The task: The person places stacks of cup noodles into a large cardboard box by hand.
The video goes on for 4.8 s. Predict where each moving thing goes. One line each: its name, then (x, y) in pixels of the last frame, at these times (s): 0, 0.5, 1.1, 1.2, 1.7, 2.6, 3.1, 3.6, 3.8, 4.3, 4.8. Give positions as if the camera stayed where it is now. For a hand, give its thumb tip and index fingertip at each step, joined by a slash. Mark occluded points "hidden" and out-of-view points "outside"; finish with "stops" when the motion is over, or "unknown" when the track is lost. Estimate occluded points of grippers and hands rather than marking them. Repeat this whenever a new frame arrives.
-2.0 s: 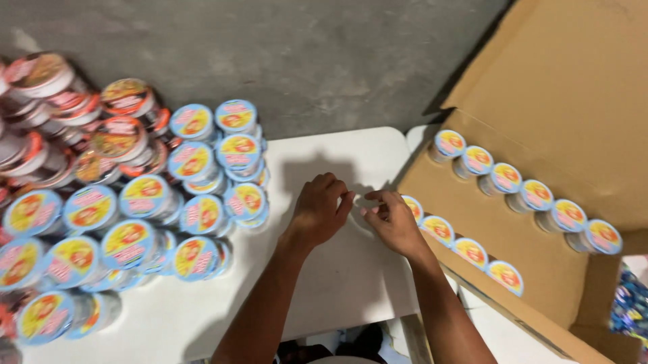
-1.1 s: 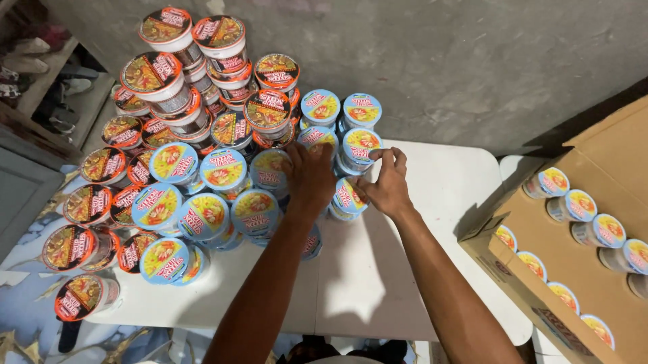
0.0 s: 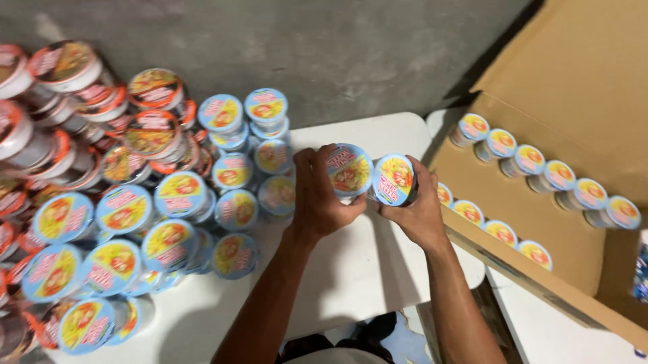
blue-lidded noodle cup: (346, 170) (509, 205) (647, 271) outside outside (624, 306) (621, 313) (601, 319) (597, 323) (605, 325) (603, 325)
blue-lidded noodle cup: (394, 180) (545, 226) outside outside outside (617, 335) (623, 334) (630, 337) (638, 341) stops
left hand: (359, 191)/(331, 147) (496, 237)/(482, 163) (606, 300)/(614, 238) (618, 315)/(633, 253) (626, 344)/(647, 298) (620, 319)/(586, 266) (611, 294)/(567, 285) (585, 319)/(583, 308) (581, 323)/(581, 317) (585, 327)/(587, 316) (582, 327)/(582, 313)
right hand: (377, 208)/(412, 159) (497, 246)/(552, 206) (620, 300)/outside (636, 313)/outside outside (595, 336)/(603, 321) (594, 342)/(609, 320) (600, 347)/(609, 321) (603, 347)/(616, 320) (602, 351)/(615, 326) (607, 355)/(615, 326)

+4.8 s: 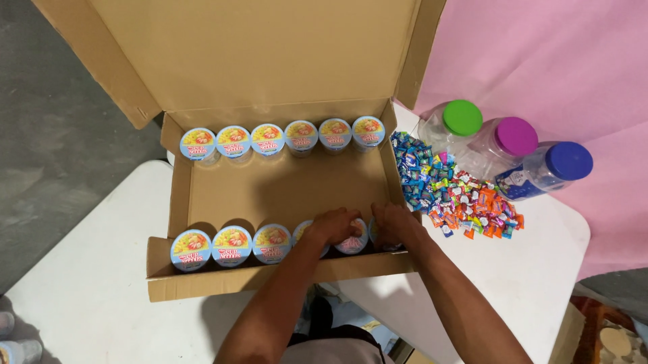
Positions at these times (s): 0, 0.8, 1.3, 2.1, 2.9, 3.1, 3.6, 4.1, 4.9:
blue-lidded noodle cup: (350, 237) (333, 233) stops
left hand: (360, 234)/(360, 219) (250, 216)/(252, 205) (206, 237)/(222, 216) (213, 238)/(215, 213) (63, 319)/(22, 282) outside outside outside outside
right hand: (380, 245)/(378, 215) (326, 230)/(325, 209) (265, 246)/(256, 219) (263, 250)/(257, 218) (73, 246)/(50, 270) outside outside outside outside

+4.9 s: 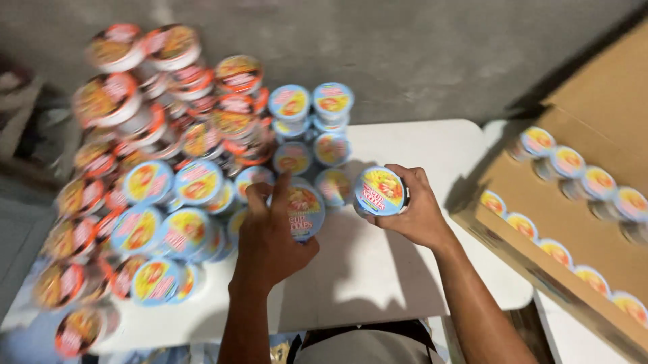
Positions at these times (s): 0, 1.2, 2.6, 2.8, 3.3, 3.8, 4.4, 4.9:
blue-lidded noodle cup: (300, 210) outside (633, 290) (632, 288) (636, 288) (642, 291) (643, 278) (643, 278)
blue-lidded noodle cup: (381, 191) outside outside outside outside outside outside outside
left hand: (310, 239)/(284, 172) outside (616, 314)/(631, 261) (617, 307)/(626, 267) (627, 310)/(624, 266) (631, 309)/(634, 268) (619, 311)/(631, 259) outside
right hand: (371, 220)/(388, 167) outside outside outside outside outside outside outside

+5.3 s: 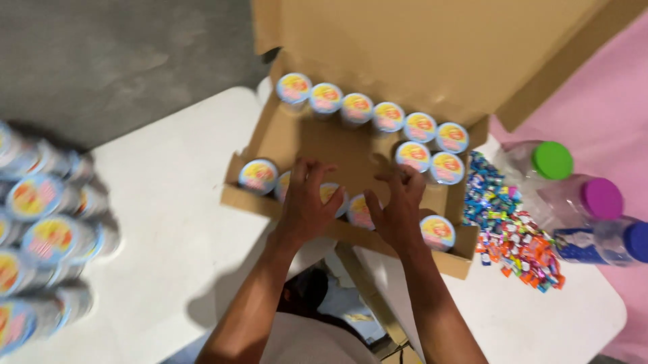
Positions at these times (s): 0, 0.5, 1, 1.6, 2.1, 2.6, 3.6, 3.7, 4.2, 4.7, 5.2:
blue-lidded noodle cup: hidden outside outside outside outside outside (267, 184) (290, 184) (362, 185) (328, 159) (297, 134)
blue-lidded noodle cup: hidden outside outside outside outside outside (316, 222) (340, 222) (436, 212) (407, 173) (362, 139)
left hand: (341, 189)/(332, 164) (196, 209)/(172, 189) (5, 252)/outside outside outside outside (279, 204)/(257, 155) (296, 201)/(273, 154) (350, 180)/(352, 151) (328, 164)/(322, 152) (299, 139)/(301, 138)
right hand: (367, 194)/(378, 175) (248, 192)/(249, 171) (108, 215)/(106, 187) (13, 201)/outside outside (10, 186)/(24, 127) (338, 215)/(332, 193) (360, 221)/(356, 196) (447, 225)/(437, 193) (420, 180)/(404, 177) (365, 149)/(363, 148)

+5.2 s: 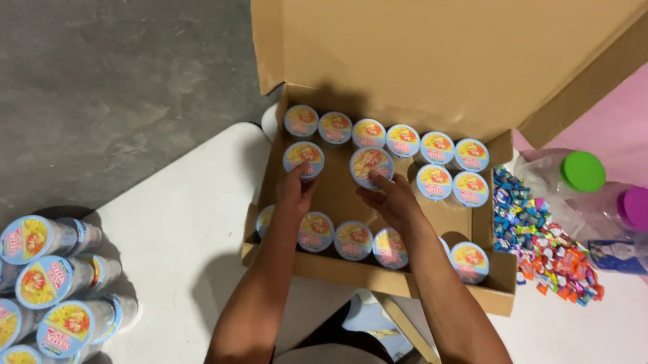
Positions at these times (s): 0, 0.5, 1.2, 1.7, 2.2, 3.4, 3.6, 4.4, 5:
blue-lidded noodle cup: (303, 161) (297, 159) (294, 154) (292, 154) stops
blue-lidded noodle cup: (372, 168) (343, 161) (331, 158) (325, 158) (324, 158) (325, 164) stops
left hand: (305, 166)/(307, 163) (301, 165)/(302, 162) (298, 157)/(296, 162) (295, 157)/(295, 157) (297, 159)/(296, 160) (297, 218)/(308, 235) (289, 235)/(296, 250) (135, 332)/(154, 344) outside
right hand: (375, 176)/(372, 173) (346, 166)/(343, 168) (328, 161)/(325, 167) (323, 161)/(318, 171) (328, 160)/(321, 170) (353, 225)/(344, 232) (342, 234)/(334, 239) (209, 285)/(210, 290) outside

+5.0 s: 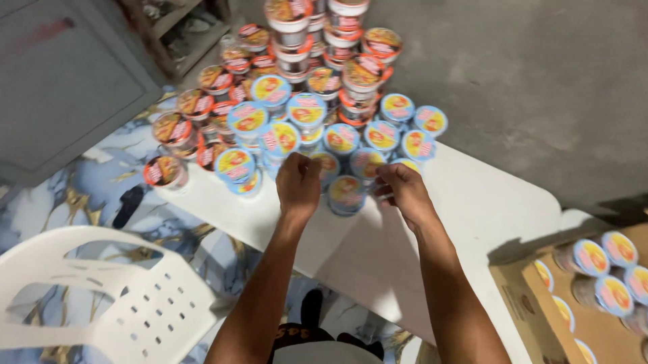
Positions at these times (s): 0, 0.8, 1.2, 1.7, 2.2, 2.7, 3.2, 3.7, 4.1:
blue-lidded noodle cup: (279, 141) (276, 138) (293, 143) (440, 156) (641, 307) outside outside outside (596, 341)
blue-lidded noodle cup: (306, 110) (302, 106) (315, 113) (519, 188) outside outside outside outside outside
left hand: (316, 161)/(309, 168) (298, 160)/(277, 130) (313, 166)/(291, 139) (453, 198)/(424, 152) (632, 343)/(630, 273) outside outside outside/(629, 315) (593, 344)/(582, 340)
right hand: (385, 170)/(376, 174) (308, 136)/(315, 102) (326, 143)/(330, 125) (502, 217)/(522, 214) outside outside outside outside outside

